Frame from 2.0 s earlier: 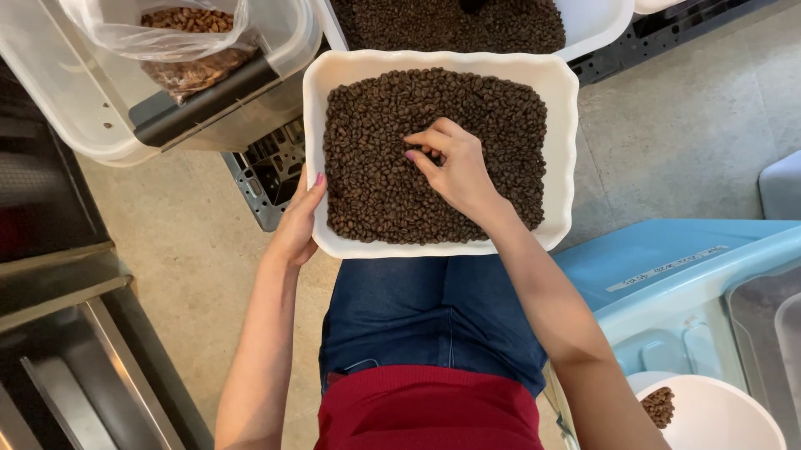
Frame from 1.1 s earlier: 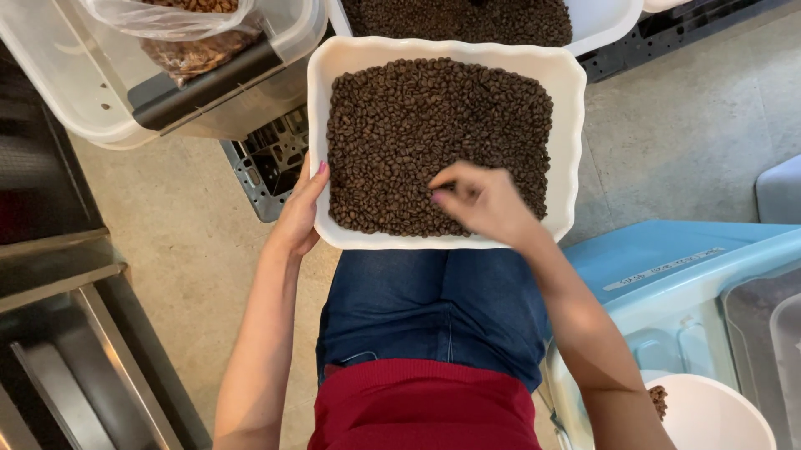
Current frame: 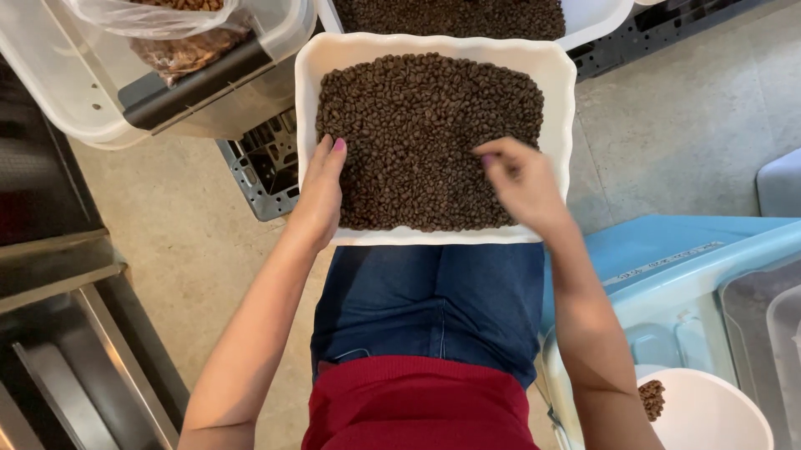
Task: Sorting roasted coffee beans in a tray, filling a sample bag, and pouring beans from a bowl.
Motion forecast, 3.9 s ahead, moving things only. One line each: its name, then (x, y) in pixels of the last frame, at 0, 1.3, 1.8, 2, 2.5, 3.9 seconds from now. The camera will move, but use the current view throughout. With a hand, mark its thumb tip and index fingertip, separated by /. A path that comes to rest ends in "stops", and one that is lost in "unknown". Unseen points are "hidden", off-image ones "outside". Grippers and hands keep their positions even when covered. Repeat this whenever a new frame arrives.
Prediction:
left hand: (348, 137)/(333, 135) (374, 96)/(360, 117) (401, 79)/(390, 115) (402, 82)/(400, 119) (400, 90)/(413, 121) (346, 86)/(330, 72)
right hand: (489, 161)/(472, 152) (514, 158)/(494, 165) (505, 154)/(485, 155) (502, 157)/(483, 153) (485, 156)/(474, 151) (482, 177)/(480, 168)

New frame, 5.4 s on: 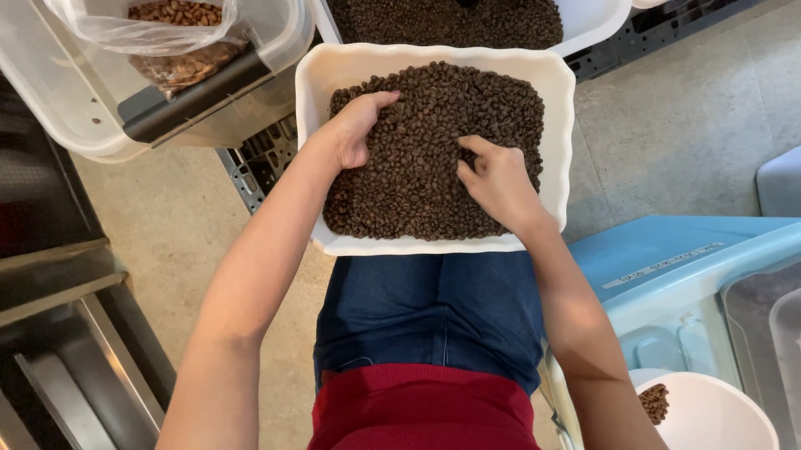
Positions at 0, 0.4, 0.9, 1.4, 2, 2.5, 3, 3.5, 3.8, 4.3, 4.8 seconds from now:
left hand: (402, 90)/(398, 112) (400, 92)/(413, 118) (396, 96)/(427, 124) (394, 97)/(424, 123) (362, 116)/(381, 118) (360, 161)/(341, 159) (377, 101)/(373, 131) (388, 97)/(381, 132) (394, 101)/(387, 130) (393, 103)/(388, 135) (391, 105)/(387, 136)
right hand: (464, 163)/(458, 146) (473, 172)/(467, 155) (477, 170)/(465, 155) (441, 149)/(433, 138) (488, 164)/(481, 150) (491, 176)/(482, 160) (478, 179)/(472, 163) (440, 186)/(429, 170) (462, 171)/(451, 152) (475, 165)/(468, 151) (439, 186)/(430, 176)

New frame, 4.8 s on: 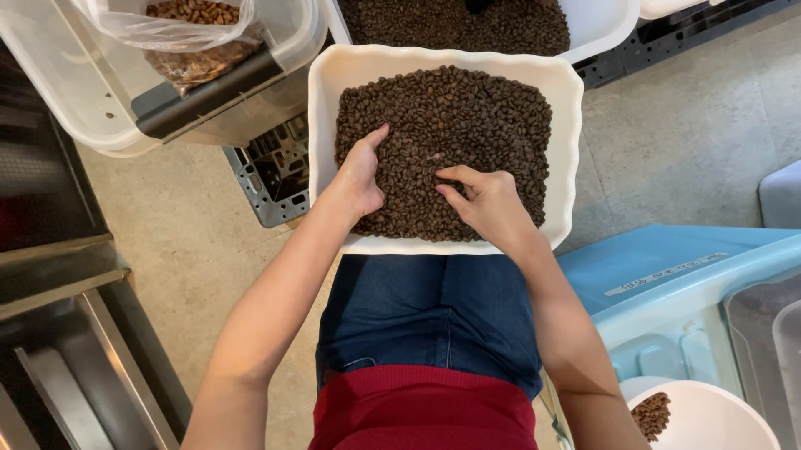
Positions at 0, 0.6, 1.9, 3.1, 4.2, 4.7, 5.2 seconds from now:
left hand: (402, 107)/(395, 139) (405, 104)/(394, 141) (404, 106)/(389, 145) (387, 119)/(412, 135) (386, 125)/(415, 139) (386, 126)/(415, 140) (397, 128)/(412, 137)
right hand: (445, 189)/(437, 179) (441, 187)/(433, 178) (468, 185)/(452, 187) (460, 144)/(449, 139) (458, 150)/(440, 151) (418, 198)/(407, 193) (450, 193)/(440, 197)

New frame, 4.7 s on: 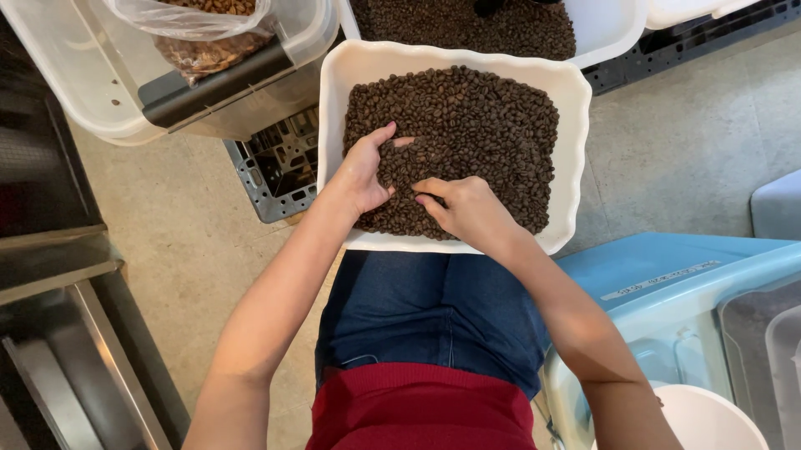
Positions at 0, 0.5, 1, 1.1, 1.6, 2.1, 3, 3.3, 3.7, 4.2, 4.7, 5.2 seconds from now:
left hand: (395, 123)/(423, 138) (407, 124)/(420, 134) (382, 160)/(355, 162) (385, 153)/(361, 160) (407, 105)/(404, 132) (425, 91)/(414, 124) (426, 96)/(415, 121) (428, 91)/(410, 117) (418, 100)/(409, 123) (424, 96)/(415, 121) (412, 106)/(417, 124) (405, 115)/(421, 127)
right hand: (424, 195)/(413, 190) (457, 191)/(446, 195) (535, 166)/(518, 169) (536, 167)/(517, 167) (523, 169)/(503, 166) (490, 162)/(480, 157) (465, 156)/(459, 154) (486, 158)/(480, 154) (479, 159)/(476, 152) (438, 173)/(431, 164) (437, 170)/(432, 169) (496, 160)/(477, 173)

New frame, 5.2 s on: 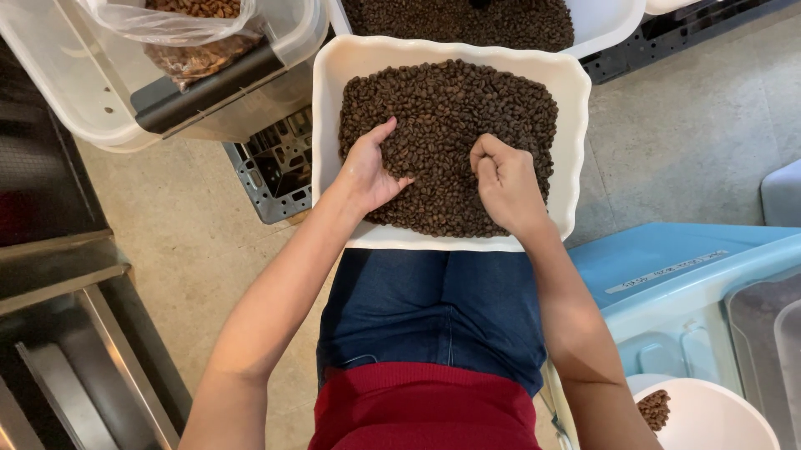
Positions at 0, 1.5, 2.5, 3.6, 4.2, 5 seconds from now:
left hand: (398, 114)/(416, 126) (398, 121)/(419, 133) (399, 125)/(424, 133) (380, 139)/(398, 133) (392, 69)/(376, 85) (395, 63)/(387, 85)
right hand: (492, 158)/(473, 172) (443, 162)/(434, 153) (467, 155)/(451, 167) (492, 169)/(471, 182) (444, 121)/(437, 115) (443, 124)/(427, 134)

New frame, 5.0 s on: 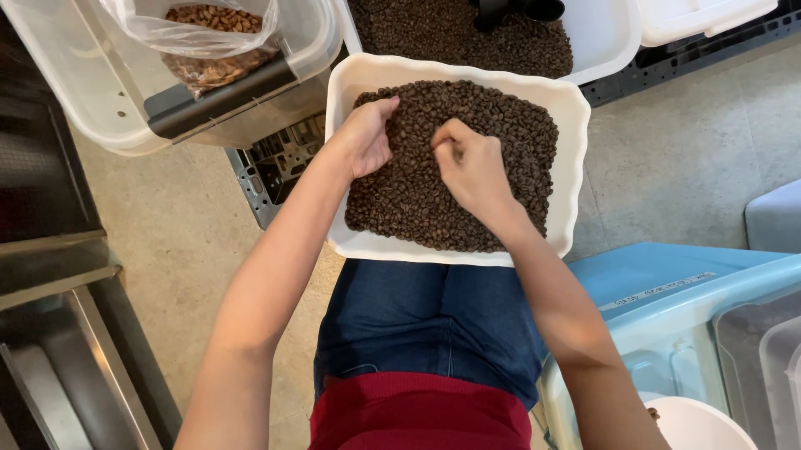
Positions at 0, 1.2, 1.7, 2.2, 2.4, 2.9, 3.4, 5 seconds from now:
left hand: (407, 83)/(396, 103) (401, 92)/(393, 111) (393, 120)/(401, 119) (395, 117)/(409, 117) (398, 114)/(400, 115) (411, 101)/(390, 124) (413, 104)/(424, 124) unknown
right hand: (449, 142)/(433, 151) (407, 112)/(402, 119) outside/(206, 5) (222, 24)/outside (332, 14)/outside (521, 152)/(518, 135) (485, 142)/(480, 146) (478, 172)/(487, 144)

